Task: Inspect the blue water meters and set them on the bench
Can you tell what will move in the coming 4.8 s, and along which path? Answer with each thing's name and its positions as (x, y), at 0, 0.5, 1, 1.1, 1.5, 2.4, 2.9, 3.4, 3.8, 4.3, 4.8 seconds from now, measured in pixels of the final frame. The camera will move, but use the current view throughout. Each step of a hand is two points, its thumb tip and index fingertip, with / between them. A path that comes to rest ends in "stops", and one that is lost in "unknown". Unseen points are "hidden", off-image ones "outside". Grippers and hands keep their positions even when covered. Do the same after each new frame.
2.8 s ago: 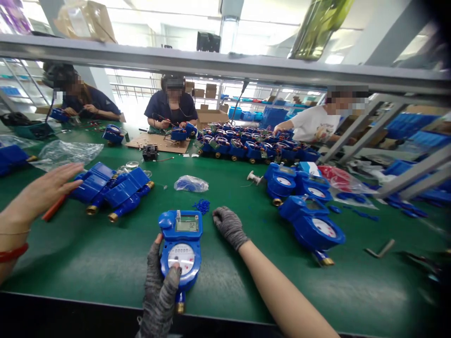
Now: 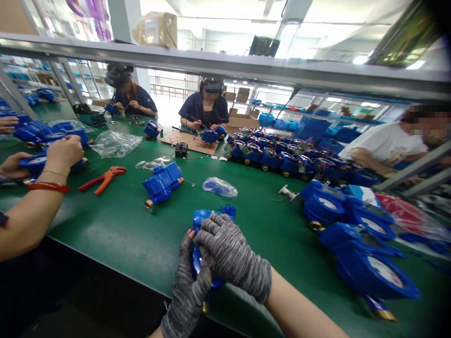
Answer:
blue water meter: (207, 248) (211, 249) (213, 249) (212, 248) (212, 249) (211, 247) (213, 250) (212, 250) (211, 248) (191, 244) (194, 246)
left hand: (207, 260)/(192, 233) (208, 259)/(193, 232) (205, 259)/(191, 234) (205, 259)/(191, 234) (208, 255)/(193, 231) (211, 271)/(202, 240) (213, 275)/(204, 245) (211, 274)/(203, 245) (210, 272)/(201, 243) (179, 236)/(178, 223) (185, 224)/(188, 216)
right hand: (195, 250)/(197, 242) (211, 253)/(209, 246) (242, 266)/(231, 254) (242, 267)/(232, 254) (243, 271)/(232, 258) (247, 232)/(244, 234) (245, 247)/(241, 249) (244, 247)/(239, 243) (238, 242)/(233, 238) (246, 225)/(241, 220) (238, 214)/(237, 214)

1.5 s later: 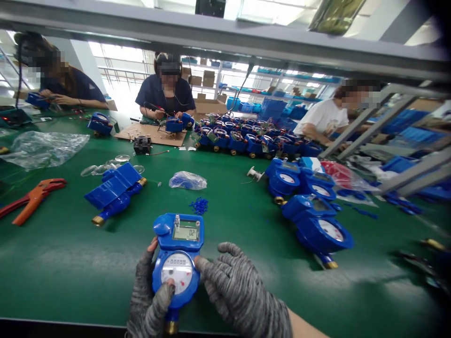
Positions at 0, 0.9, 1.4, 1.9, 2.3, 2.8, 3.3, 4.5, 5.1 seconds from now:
blue water meter: (178, 257) (178, 254) (180, 257) (180, 257) (179, 254) (157, 255) (161, 257) (165, 258) (164, 259)
left hand: (169, 270)/(155, 243) (178, 284)/(162, 254) (181, 287)/(165, 258) (179, 286)/(163, 259) (177, 284)/(162, 257) (132, 257)/(132, 239) (139, 239)/(144, 227) (141, 237)/(147, 226) (138, 242)/(147, 229)
right hand: (209, 276)/(197, 265) (217, 225)/(215, 227) (215, 243)/(211, 245) (212, 244)/(208, 240) (205, 242)/(202, 235) (216, 216)/(212, 212) (209, 206)/(208, 206) (202, 253)/(198, 254) (191, 253)/(189, 244)

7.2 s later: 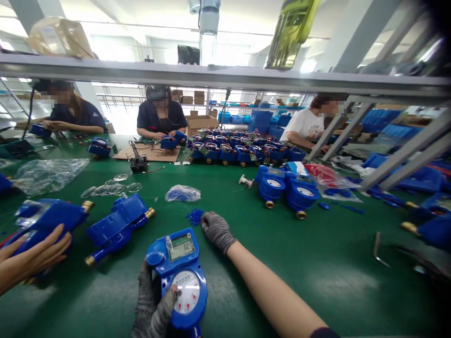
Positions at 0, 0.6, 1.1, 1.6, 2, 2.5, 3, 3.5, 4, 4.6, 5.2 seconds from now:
right hand: (204, 222)/(203, 222) (206, 226)/(205, 224) (204, 223)/(206, 222) (207, 227)/(206, 229) (201, 265)/(200, 269) (200, 284)/(198, 282) (203, 267)/(202, 270) (203, 275)/(197, 262) (205, 284)/(200, 283) (203, 222)/(202, 224) (201, 223)/(201, 225)

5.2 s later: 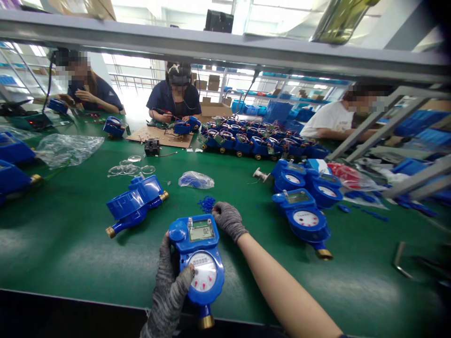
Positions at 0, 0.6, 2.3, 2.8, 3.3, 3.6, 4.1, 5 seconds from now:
blue water meter: (198, 257) (193, 258) hidden hidden hidden (195, 246) (196, 248) (191, 245)
right hand: (214, 210)/(214, 212) (179, 264)/(180, 261) (223, 216)/(221, 211) (215, 207)/(212, 207) (228, 224)/(225, 224) (228, 225)/(226, 226) (225, 241)/(222, 243) (218, 242)/(216, 235)

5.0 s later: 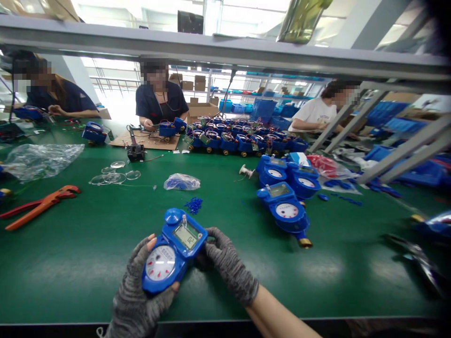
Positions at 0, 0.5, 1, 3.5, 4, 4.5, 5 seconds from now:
blue water meter: (173, 250) (164, 251) (166, 258) hidden (87, 227) stops
blue water meter: (283, 206) (283, 206) (283, 206) (278, 223) (182, 254) (187, 251) (189, 251)
left hand: (171, 277)/(152, 244) (140, 249)/(141, 234) (140, 240)/(145, 231) unknown
right hand: (200, 244)/(199, 237) (203, 213)/(200, 211) (201, 213)/(200, 214) (292, 220)/(284, 211) (206, 234)/(201, 220) (204, 199)/(202, 199) (212, 212)/(210, 213)

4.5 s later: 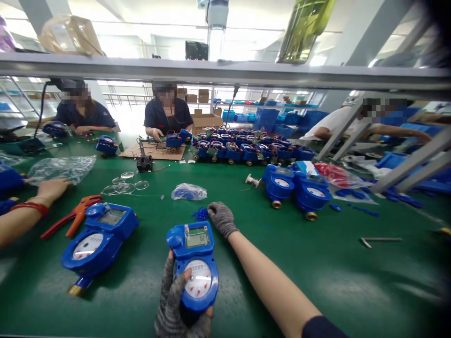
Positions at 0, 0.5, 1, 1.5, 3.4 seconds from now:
left hand: (202, 299)/(188, 273) (201, 295)/(190, 272) (202, 297)/(192, 277) (202, 298)/(192, 278) (205, 299)/(174, 265)
right hand: (211, 210)/(209, 210) (219, 223)/(217, 224) (218, 259)/(215, 262) (218, 259)/(214, 259) (192, 252)/(190, 251)

